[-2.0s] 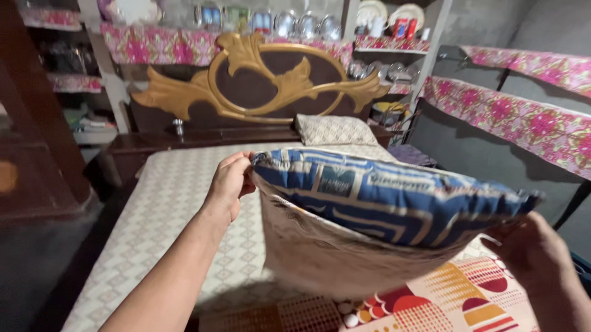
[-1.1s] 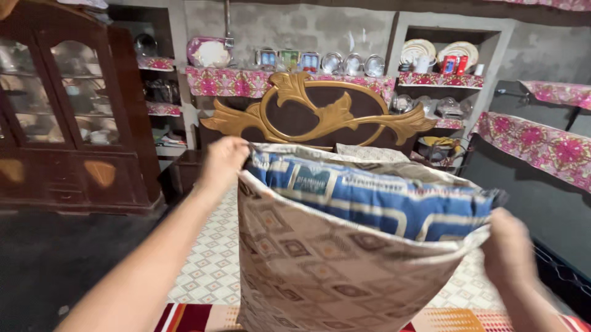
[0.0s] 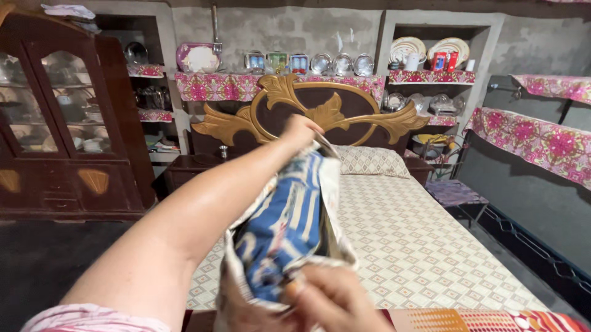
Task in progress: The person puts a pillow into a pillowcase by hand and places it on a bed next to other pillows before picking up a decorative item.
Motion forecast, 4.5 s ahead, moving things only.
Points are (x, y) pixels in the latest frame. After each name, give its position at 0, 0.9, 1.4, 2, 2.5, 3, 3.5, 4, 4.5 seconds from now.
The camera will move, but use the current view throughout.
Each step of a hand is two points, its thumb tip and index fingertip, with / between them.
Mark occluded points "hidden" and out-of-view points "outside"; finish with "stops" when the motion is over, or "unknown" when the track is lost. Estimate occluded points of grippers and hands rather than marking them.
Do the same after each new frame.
blue patterned pillow: (284, 221) (347, 233) (315, 228) (304, 265) (306, 271) (309, 276) (298, 288) (312, 296) (323, 225)
beige diamond-patterned pillowcase: (291, 309) (329, 281) (309, 287) (312, 313) (312, 326) outside outside outside (321, 303)
left hand: (312, 135)/(321, 132) (340, 231)/(325, 205) (309, 228)/(295, 204) (269, 269)/(257, 247) (269, 275)/(258, 252) (271, 280)/(260, 255) (256, 296)/(248, 267) (269, 295)/(260, 266) (274, 210)/(272, 208)
right hand: (301, 283)/(297, 283) (217, 288)/(208, 273) (339, 226)/(336, 211) (352, 257)/(349, 244) (356, 261)/(353, 248) (360, 265)/(358, 252) (354, 278)/(355, 262) (363, 289)/(384, 271) (379, 226)/(396, 226)

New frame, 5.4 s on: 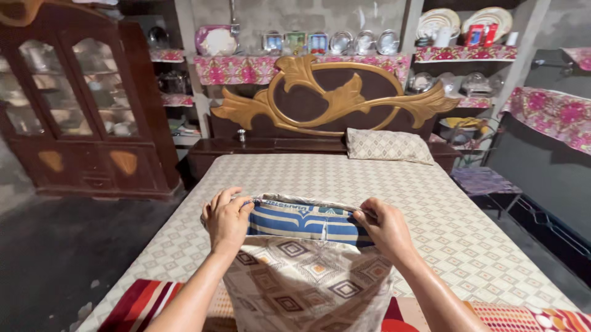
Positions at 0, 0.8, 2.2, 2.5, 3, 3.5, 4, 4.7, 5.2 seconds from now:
blue patterned pillow: (305, 223) (281, 213) (297, 219) (261, 208) (264, 209) (263, 210) (259, 202) (253, 207) (248, 209)
beige diamond-patterned pillowcase: (309, 279) (268, 259) (285, 261) (284, 257) (287, 258) (283, 258) (278, 249) (275, 252) (267, 251)
left hand: (252, 203)/(248, 201) (238, 191)/(238, 187) (337, 182)/(333, 183) (339, 204)/(336, 195) (342, 223)/(348, 212) (349, 219)/(349, 217) (355, 199)/(352, 202) (337, 205)/(338, 208) (326, 215)/(328, 212)
right hand: (354, 209)/(361, 207) (338, 206)/(347, 204) (373, 221)/(381, 207) (389, 215)/(394, 203) (384, 215)/(391, 201) (379, 213)/(385, 197) (360, 222)/(371, 208) (359, 226)/(354, 229) (348, 231)/(351, 219)

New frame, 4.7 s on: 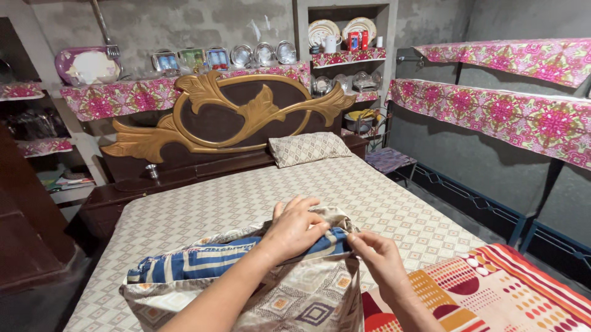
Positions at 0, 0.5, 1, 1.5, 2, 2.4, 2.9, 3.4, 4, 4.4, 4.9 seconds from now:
blue patterned pillow: (231, 256) (224, 260) (222, 259) (218, 262) (218, 251) (223, 259) (226, 264) (226, 267) stops
beige diamond-patterned pillowcase: (272, 300) (261, 302) (260, 303) (263, 299) (260, 295) (266, 304) (273, 307) (270, 310) (271, 312) stops
left hand: (328, 226)/(326, 227) (315, 239)/(314, 234) (315, 213)/(311, 219) (325, 203)/(323, 204) (309, 218)/(340, 193) (314, 233)/(318, 227) (310, 237)/(310, 224) (313, 236)/(313, 231) (324, 249)/(310, 230) (319, 239)/(310, 233) (321, 239)/(312, 234)
right hand: (352, 240)/(346, 244) (345, 249)/(342, 235) (330, 268)/(333, 246) (321, 267)/(328, 241) (323, 271)/(331, 237) (326, 269)/(336, 247) (333, 256)/(338, 237) (332, 243)/(333, 233) (330, 244)/(331, 238) (335, 232)/(334, 242) (332, 241)/(333, 234)

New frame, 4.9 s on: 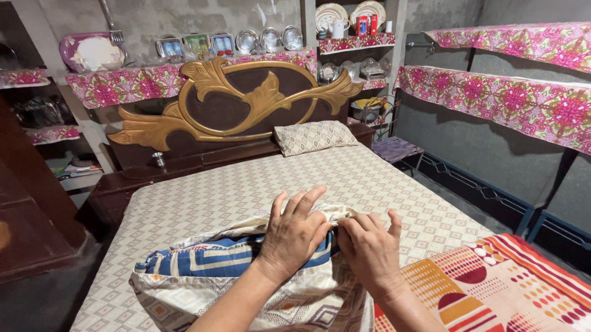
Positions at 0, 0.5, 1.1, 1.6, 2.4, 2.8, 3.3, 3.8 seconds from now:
blue patterned pillow: (237, 257) (237, 256) (216, 255) (222, 262) (219, 263) (221, 263) (226, 263) (307, 257)
beige diamond-patterned pillowcase: (282, 302) (224, 298) (278, 299) (289, 312) (277, 319) (283, 323) (294, 321) (303, 330)
left hand: (330, 227)/(321, 223) (334, 252)/(328, 242) (303, 249)/(288, 213) (297, 270)/(281, 235) (294, 271)/(280, 239) (292, 270)/(281, 238) (299, 270)/(287, 238) (302, 270)/(292, 240)
right hand: (340, 230)/(342, 223) (351, 238)/(347, 235) (335, 256)/(339, 220) (316, 277)/(321, 236) (316, 275)/(321, 237) (318, 275)/(323, 239) (325, 277)/(331, 240) (330, 281)/(334, 242)

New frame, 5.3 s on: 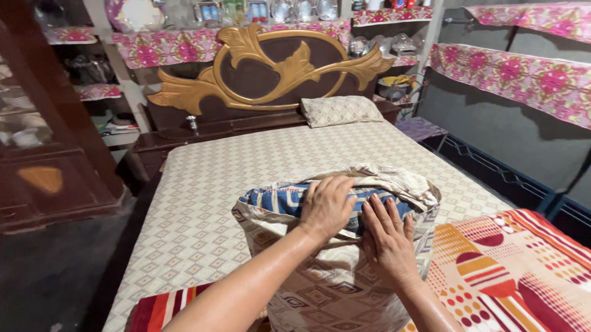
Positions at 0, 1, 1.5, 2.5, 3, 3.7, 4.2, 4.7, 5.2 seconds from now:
blue patterned pillow: (356, 205) (344, 210) (364, 207) (363, 213) (300, 196) (286, 195) (281, 196) (317, 199) (317, 196)
beige diamond-patterned pillowcase: (332, 267) (350, 251) (357, 252) (357, 260) (362, 257) (359, 246) (352, 245) (351, 240) (377, 226)
left hand: (356, 197)/(353, 179) (357, 162)/(350, 164) (368, 188)/(371, 180) (362, 188)/(357, 188) (367, 199)/(364, 198) (348, 207)/(345, 201) (331, 200)/(328, 199) (308, 209)/(303, 190) (305, 213)/(301, 193)
right hand: (366, 236)/(368, 204) (375, 234)/(377, 202) (372, 239)/(373, 208) (373, 249)/(373, 234) (370, 243)/(372, 210) (366, 231)/(366, 203) (356, 243)/(351, 215) (358, 238)/(354, 210) (323, 246)/(322, 207)

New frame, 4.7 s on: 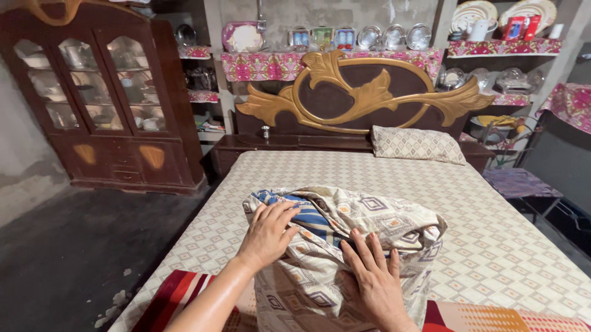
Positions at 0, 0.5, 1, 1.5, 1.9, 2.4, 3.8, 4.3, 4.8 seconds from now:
blue patterned pillow: (309, 219) (311, 217) (346, 232) (342, 245) (350, 252) (351, 255) (375, 267) (385, 271) (383, 272)
beige diamond-patterned pillowcase: (332, 272) (364, 266) (356, 274) (340, 287) (345, 290) (346, 292) (341, 285) (346, 282) (349, 284)
left hand: (298, 227)/(298, 208) (295, 230)/(298, 211) (284, 227)/(288, 218) (291, 209)/(294, 210) (304, 213)/(309, 209) (312, 208)/(313, 211) (264, 224)/(274, 200) (276, 217)/(274, 221) (258, 190)/(259, 196)
right hand: (343, 273)/(345, 242) (302, 268)/(310, 228) (310, 257)/(300, 211) (293, 266)/(283, 227) (294, 276)/(285, 232) (291, 271)/(283, 232) (295, 263)/(300, 234) (298, 261)/(296, 223) (296, 255)/(298, 220)

